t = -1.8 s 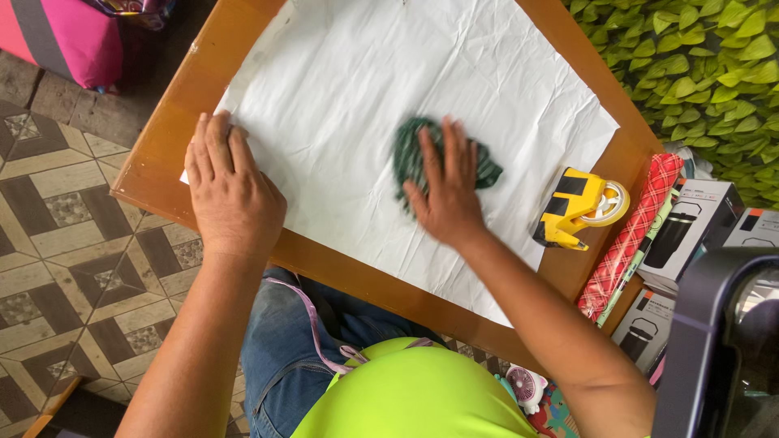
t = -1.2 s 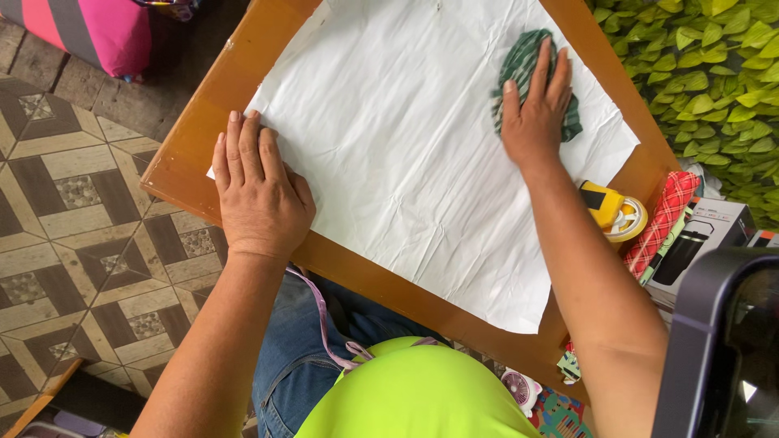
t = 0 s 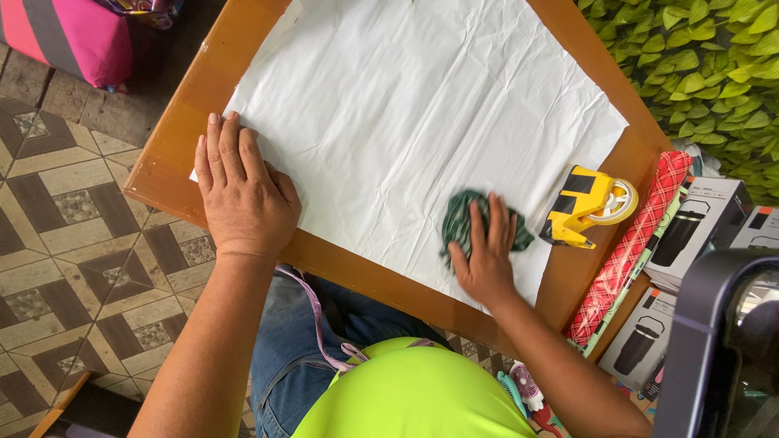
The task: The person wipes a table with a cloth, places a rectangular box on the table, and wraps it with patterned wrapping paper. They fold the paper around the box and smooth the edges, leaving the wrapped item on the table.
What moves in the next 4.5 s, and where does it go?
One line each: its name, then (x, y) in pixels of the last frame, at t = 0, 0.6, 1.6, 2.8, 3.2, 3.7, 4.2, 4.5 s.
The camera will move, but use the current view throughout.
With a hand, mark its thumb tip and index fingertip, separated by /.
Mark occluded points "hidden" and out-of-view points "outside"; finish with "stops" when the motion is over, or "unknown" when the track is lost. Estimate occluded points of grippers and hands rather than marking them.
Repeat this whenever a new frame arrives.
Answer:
green plaid cloth: (482, 226) (477, 252) (443, 92) (308, 133) (319, 99) (274, 95) outside outside
left hand: (267, 173)/(245, 129) (267, 169)/(248, 126) (293, 167)/(244, 130) (266, 182)/(231, 137) (221, 198)/(176, 157) (217, 211)/(176, 167) stops
right hand: (453, 245)/(476, 205) (448, 262)/(478, 228) (410, 102)/(432, 52) (287, 183)/(267, 127) (286, 130)/(277, 69) (242, 139)/(211, 81) outside outside

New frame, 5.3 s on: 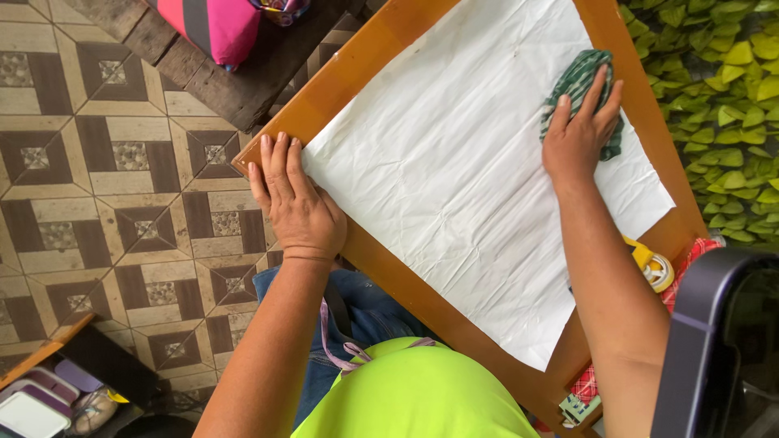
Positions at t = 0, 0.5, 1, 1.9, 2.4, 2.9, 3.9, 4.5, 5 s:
green plaid cloth: (583, 102) (548, 238) (553, 321) (563, 342) (567, 349) (560, 346) (579, 334) stops
black and grey box with blue tumbler picture: hidden outside outside outside outside outside outside outside (764, 380)
left hand: (310, 190)/(291, 139) (326, 185)/(307, 137) (328, 173)/(313, 128) (336, 165)/(326, 121) (372, 192)/(358, 136) (425, 225)/(426, 183) (663, 337)/(697, 312) (743, 347)/(734, 303) (750, 374)/(718, 337)
right hand: (565, 98)/(604, 69) (512, 243)/(545, 215) (521, 319)/(552, 304) (541, 336)/(565, 328) (547, 335)/(572, 333) (531, 338)/(564, 333) (688, 419)/(727, 431) (746, 397)/(743, 397) (750, 405)/(714, 369)

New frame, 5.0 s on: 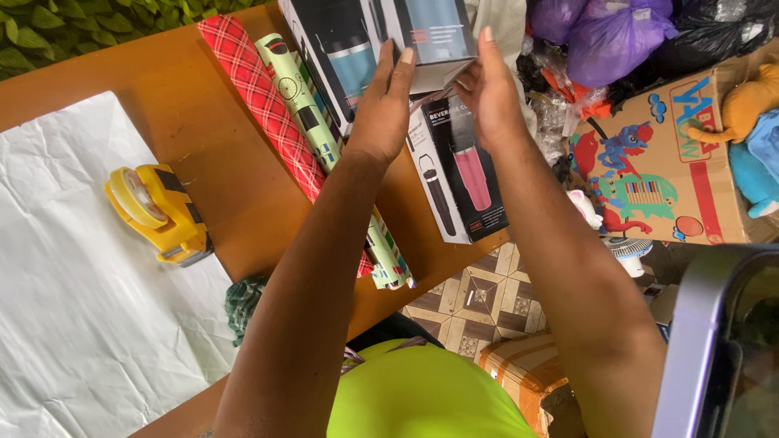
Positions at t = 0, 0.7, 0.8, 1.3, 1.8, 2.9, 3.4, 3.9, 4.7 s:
green plaid cloth: (247, 304) (247, 304) (247, 304) (247, 304) (247, 304) (311, 277) (334, 245) (90, 401) outside
black and grey box with blue tumbler picture: (422, 34) (385, 74) (376, 81) (168, 171) outside (38, 337) (17, 347) outside (9, 408)
left hand: (408, 54)/(385, 42) (381, 117)/(346, 90) (373, 118)/(333, 89) (213, 187)/(163, 160) outside (116, 363)/(87, 349) (127, 377)/(92, 356) (131, 410)/(104, 363) (138, 404)/(87, 369)
right hand: (492, 35)/(457, 39) (417, 114)/(422, 90) (412, 120)/(418, 96) (270, 181)/(279, 148) (41, 350)/(56, 316) (296, 285)/(303, 238) (347, 263)/(352, 229) (152, 397)/(117, 371) (69, 266)/(49, 214)

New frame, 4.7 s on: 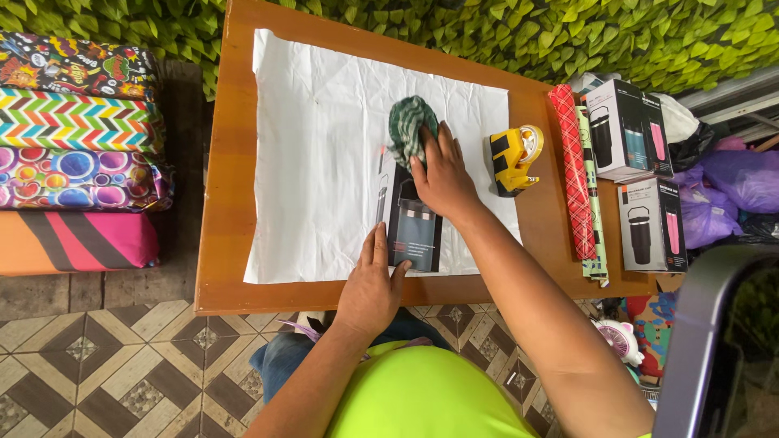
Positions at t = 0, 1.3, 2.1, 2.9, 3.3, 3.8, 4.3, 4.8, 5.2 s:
green plaid cloth: (411, 129) (392, 229) (418, 158) (392, 207) (397, 126) (375, 193) (372, 174) (390, 239) (391, 166)
black and grey box with blue tumbler picture: (410, 204) (413, 191) (412, 199) (408, 196) (393, 209) (399, 194) (399, 194) (400, 190) (397, 201)
left hand: (406, 264)/(375, 226) (378, 252)/(377, 239) (381, 249)/(371, 219) (363, 223)/(352, 201) (371, 235)/(354, 215) (367, 234)/(361, 225) (355, 237)/(355, 216) (357, 235)/(361, 214) (375, 238)/(360, 227)
right hand: (412, 159)/(425, 127) (400, 267)/(398, 228) (417, 187)/(427, 154) (396, 239)/(406, 200) (396, 159)/(408, 124) (384, 226)/(390, 184) (376, 210)/(387, 168) (411, 261)/(402, 229) (395, 201)/(406, 165)

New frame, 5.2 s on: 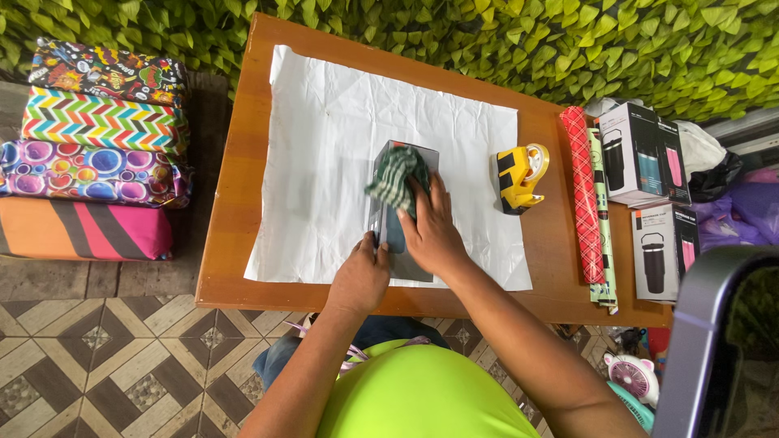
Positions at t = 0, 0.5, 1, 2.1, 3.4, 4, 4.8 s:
green plaid cloth: (399, 176) (410, 213) (409, 153) (399, 226) (420, 162) (492, 176) (506, 151)
black and grey box with blue tumbler picture: (404, 212) (408, 200) (405, 218) (405, 218) (374, 175) (431, 226) (432, 189)
left hand: (381, 246)/(367, 235) (387, 231)/(377, 206) (364, 247)/(332, 217) (361, 256)/(337, 221) (389, 213)/(342, 181) (410, 258)/(393, 203) (393, 226)/(381, 169)
right hand: (402, 211)/(415, 178) (414, 241)/(426, 206) (408, 183)/(429, 153) (405, 259)/(413, 215) (425, 176)/(416, 171) (491, 192)/(474, 187) (509, 195)/(505, 168)

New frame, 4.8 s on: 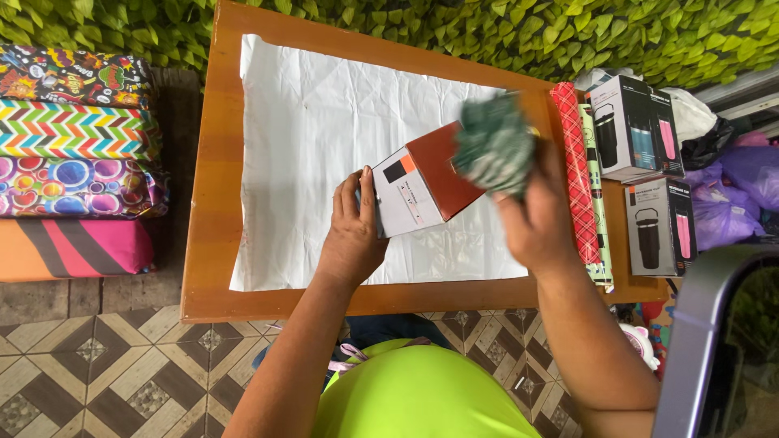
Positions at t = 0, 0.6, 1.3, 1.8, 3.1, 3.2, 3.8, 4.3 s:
green plaid cloth: (495, 144) (429, 145) (371, 150) (376, 173) (373, 161) (401, 142) (426, 159) (380, 177)
black and grey box with blue tumbler picture: (420, 185) (404, 192) (389, 204) (393, 223) (472, 167) (468, 177) (463, 183) (439, 173)
left hand: (382, 225)/(364, 168) (388, 211)/(379, 119) (380, 186)/(363, 129) (374, 181)/(335, 152) (405, 209)/(386, 185) (421, 211)/(396, 179) (411, 184)/(403, 148) (371, 178)/(378, 181)
right hand: (501, 191)/(496, 162) (429, 200)/(448, 133) (367, 235)/(364, 169) (394, 251)/(409, 176) (478, 178)/(436, 171) (467, 183)/(422, 178) (470, 178)/(424, 172) (447, 194)/(420, 194)

